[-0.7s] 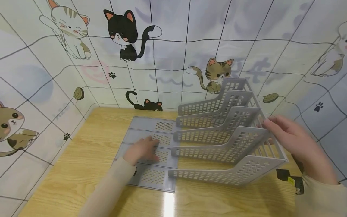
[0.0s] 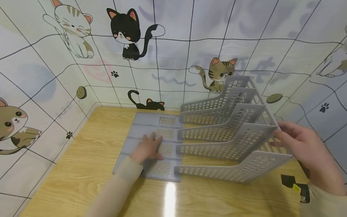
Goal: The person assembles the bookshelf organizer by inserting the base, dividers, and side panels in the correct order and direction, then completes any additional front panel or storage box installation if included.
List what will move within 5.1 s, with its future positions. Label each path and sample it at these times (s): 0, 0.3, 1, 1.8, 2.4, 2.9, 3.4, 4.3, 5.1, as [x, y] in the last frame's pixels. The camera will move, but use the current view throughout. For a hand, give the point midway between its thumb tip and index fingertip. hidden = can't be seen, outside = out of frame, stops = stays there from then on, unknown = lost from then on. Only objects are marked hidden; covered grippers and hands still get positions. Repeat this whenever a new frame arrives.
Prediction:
left hand: [164, 148] [164, 147] [162, 159] [162, 159] unknown

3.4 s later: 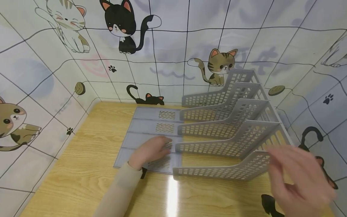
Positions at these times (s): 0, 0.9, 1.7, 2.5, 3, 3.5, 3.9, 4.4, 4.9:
left hand: [173, 146] [177, 151] [177, 134] [180, 133] [179, 131] [183, 117] [183, 117] [182, 119] [184, 100]
right hand: [273, 151] [288, 126] stops

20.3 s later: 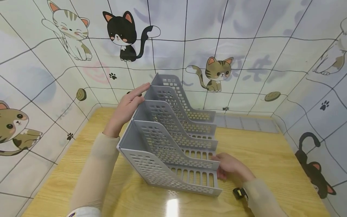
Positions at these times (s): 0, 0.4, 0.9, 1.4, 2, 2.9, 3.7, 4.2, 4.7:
narrow gray panel: [247, 123] [247, 123] [247, 123] [246, 122] [244, 123] [244, 139] [246, 150] [235, 145] [231, 139]
left hand: [148, 90] [151, 90] [153, 90] [155, 95] [145, 99] [149, 96] [149, 96] [147, 97] [144, 102]
right hand: [213, 163] [214, 164] [217, 162] [234, 132] [236, 132] [252, 145] [260, 156] [246, 147] [241, 134]

